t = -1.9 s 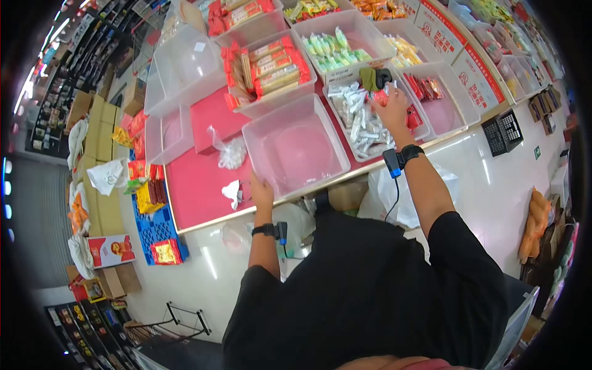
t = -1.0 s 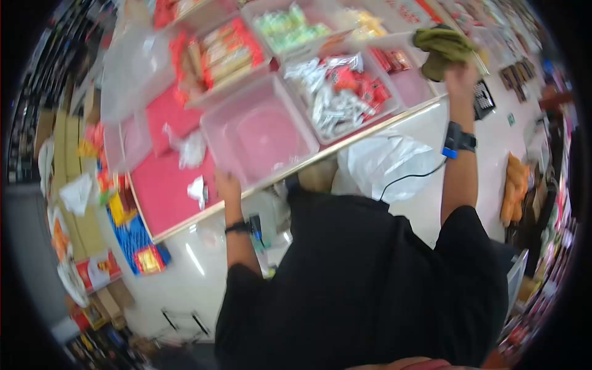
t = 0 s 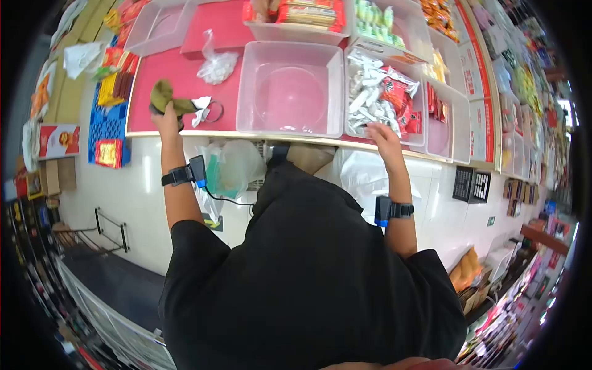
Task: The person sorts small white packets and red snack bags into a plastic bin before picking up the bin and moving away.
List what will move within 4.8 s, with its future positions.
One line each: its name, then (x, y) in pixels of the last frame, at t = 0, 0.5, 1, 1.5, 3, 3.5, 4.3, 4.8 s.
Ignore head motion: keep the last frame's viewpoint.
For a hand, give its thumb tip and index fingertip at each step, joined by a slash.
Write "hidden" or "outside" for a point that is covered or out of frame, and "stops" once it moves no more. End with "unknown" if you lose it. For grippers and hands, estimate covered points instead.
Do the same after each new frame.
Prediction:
small white packet: hidden hidden (360, 93) (357, 98) (336, 127) (308, 102) (315, 98) (309, 105)
small white packet: hidden hidden (409, 115) (397, 125) (371, 143) (342, 102) hidden hidden
left hand: (175, 99)/(165, 100) (344, 105)/(346, 93) (356, 105)/(350, 98) (349, 107)/(350, 94) (323, 122)/(327, 114) (298, 100)/(299, 91) (317, 93)/(310, 86) (306, 96)/(298, 91)
right hand: (373, 131)/(370, 125) (394, 123)/(400, 111) (405, 120)/(414, 118) (406, 123)/(401, 113) (381, 142)/(378, 133) (359, 97)/(351, 86) (342, 104)/(343, 96) (379, 116)/(384, 108)

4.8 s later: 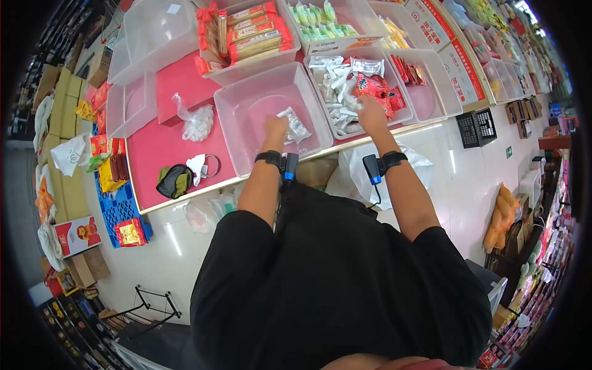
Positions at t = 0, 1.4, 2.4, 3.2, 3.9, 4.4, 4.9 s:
few small white packets: (352, 102) (301, 106) (300, 108) (298, 115) hidden hidden hidden
handful of white packets: hidden hidden (339, 116) (335, 108) (299, 107) (294, 119) hidden
left hand: (288, 119)/(279, 116) (297, 106)/(304, 110) (309, 115)/(295, 106) (308, 125)/(306, 121) (290, 107)/(299, 104) (270, 128)/(258, 123) (329, 76)/(326, 60)
right hand: (360, 109)/(361, 100) (318, 125)/(317, 116) (345, 118)/(341, 106) (340, 117)/(333, 101) (320, 132)/(310, 113) (355, 87)/(358, 67) (343, 68)/(352, 66)

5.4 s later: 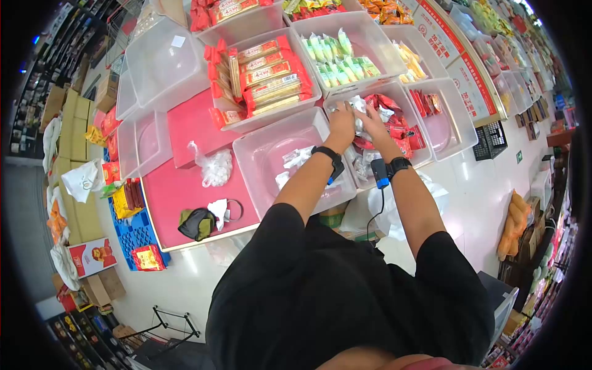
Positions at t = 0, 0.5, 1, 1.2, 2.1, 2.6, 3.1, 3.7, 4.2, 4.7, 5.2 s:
large handful of white packets: (358, 113) (363, 122) (312, 150) (303, 157) (297, 163) hidden hidden hidden hidden hidden hidden
few small white packets: hidden hidden hidden (382, 125) (378, 130) (321, 164) (317, 169) hidden hidden hidden hidden
handful of white packets: hidden hidden (379, 166) (379, 166) (365, 166) (367, 164) (377, 162) (316, 175) (316, 175) hidden hidden
small white packet: hidden hidden hidden hidden hidden hidden hidden (364, 166) (363, 172) (361, 170) (311, 159)
left hand: (350, 122)/(344, 104) (348, 128)/(348, 117) (313, 167)/(305, 147) (310, 183)/(298, 160) (372, 138)/(369, 133) (329, 180)/(326, 169) (328, 191)/(324, 181) (318, 185)/(304, 173) (322, 186)/(316, 178) (337, 196)/(331, 189) (342, 202)/(339, 198)
right hand: (356, 111)/(360, 107) (373, 119)/(368, 119) (327, 157)/(325, 145) (315, 168)/(320, 152) (375, 166)/(379, 155) (372, 168)/(371, 152) (381, 175)/(375, 153) (361, 154)/(370, 140) (355, 166)/(372, 142) (364, 177)/(367, 163) (319, 167)/(326, 141)

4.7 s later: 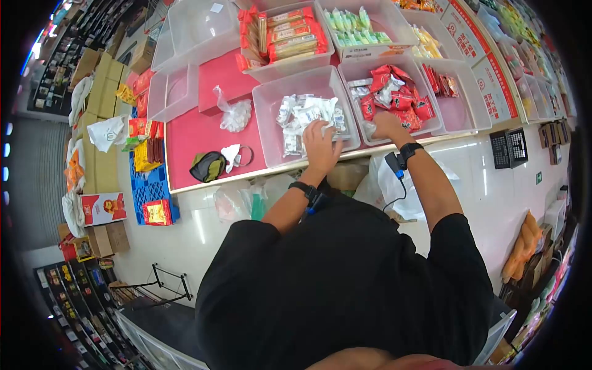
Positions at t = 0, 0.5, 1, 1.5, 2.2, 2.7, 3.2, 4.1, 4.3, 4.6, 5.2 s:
small white packet: (370, 129) (317, 101) (314, 108) hidden hidden hidden hidden hidden hidden hidden hidden
handful of white packets: (387, 91) (387, 91) (386, 92) (372, 109) (357, 90) (357, 91) (333, 81) (318, 88) hidden hidden hidden
small white packet: hidden hidden hidden hidden hidden hidden hidden (353, 80) (333, 108) hidden hidden
left hand: (339, 140)/(335, 132) (345, 150)/(343, 145) stops
right hand: (372, 137)/(377, 125) (323, 107)/(333, 87) (394, 94)/(399, 79) (373, 114)/(365, 98) (363, 94)/(355, 75) (364, 98)/(357, 81) (334, 79)/(346, 65) (350, 90)/(351, 90) (339, 108)/(342, 104) (398, 115)/(410, 95) (389, 128)/(405, 94)

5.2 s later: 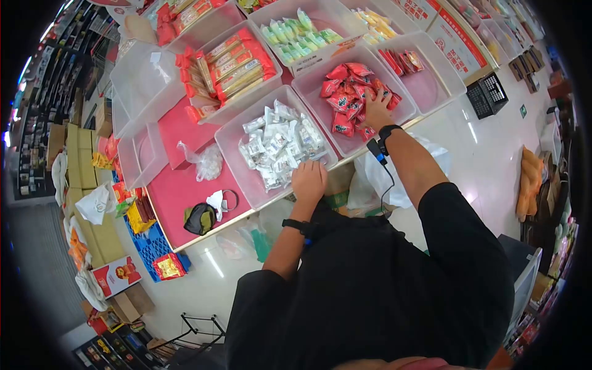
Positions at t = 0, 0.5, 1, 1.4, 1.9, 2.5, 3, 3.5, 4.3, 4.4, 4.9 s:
red snack bag: hidden hidden hidden (373, 116) (349, 135) (328, 146) (301, 152) (284, 164) (258, 173) (260, 171) (263, 171)
red snack bag: hidden hidden hidden (383, 115) (372, 145) (369, 135) (325, 142) (291, 157) hidden hidden hidden
left hand: (321, 165)/(318, 169) (321, 165)/(317, 169) (321, 166)/(317, 169) (321, 165)/(317, 169) (341, 135)/(347, 130) (317, 140)/(322, 137) (299, 150)/(299, 145) (284, 163)/(280, 156) (254, 178)/(250, 170) (257, 178)/(251, 169) (257, 181)/(256, 165)
right hand: (362, 129)/(368, 88) (355, 133)/(370, 94) (364, 124)/(369, 90) (372, 116)/(367, 102) (373, 123)/(354, 120) (365, 116)/(356, 119) (331, 144)/(327, 127) (300, 162)/(295, 142) (339, 125)/(335, 91) (338, 123)/(333, 89) (350, 116)/(340, 91)

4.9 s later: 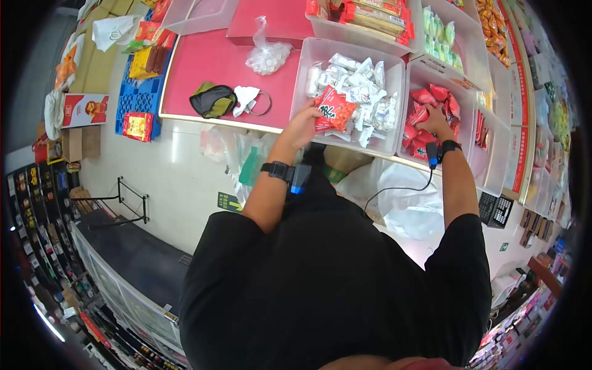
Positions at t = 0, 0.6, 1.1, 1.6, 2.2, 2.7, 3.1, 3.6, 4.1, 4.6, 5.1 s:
red snack bag: (333, 109) (340, 111) (336, 105) (326, 105) (328, 108) (325, 102) (323, 67) (330, 79) stops
handful of red snack bags: (426, 115) (423, 112) (358, 112) (370, 112) (372, 117) (373, 104) (341, 66) (337, 62) stops
left hand: (320, 113)/(327, 97) (335, 116)/(336, 100) (326, 92)/(335, 90) (310, 87)/(319, 89) (312, 87)/(324, 94) (312, 88)/(321, 89) (308, 70)/(325, 68) (333, 107)/(337, 103) (427, 150)/(421, 116) (423, 154)/(415, 109) (426, 158)/(421, 120)
right hand: (419, 129)/(426, 104) (417, 131)/(424, 106) (352, 137)/(357, 102) (364, 134)/(374, 108) (371, 133)/(376, 115) (366, 121)/(373, 99) (338, 87)/(352, 57) (443, 136)/(456, 127) (424, 147)/(449, 125) (421, 141)/(445, 130) (421, 146)/(436, 138)

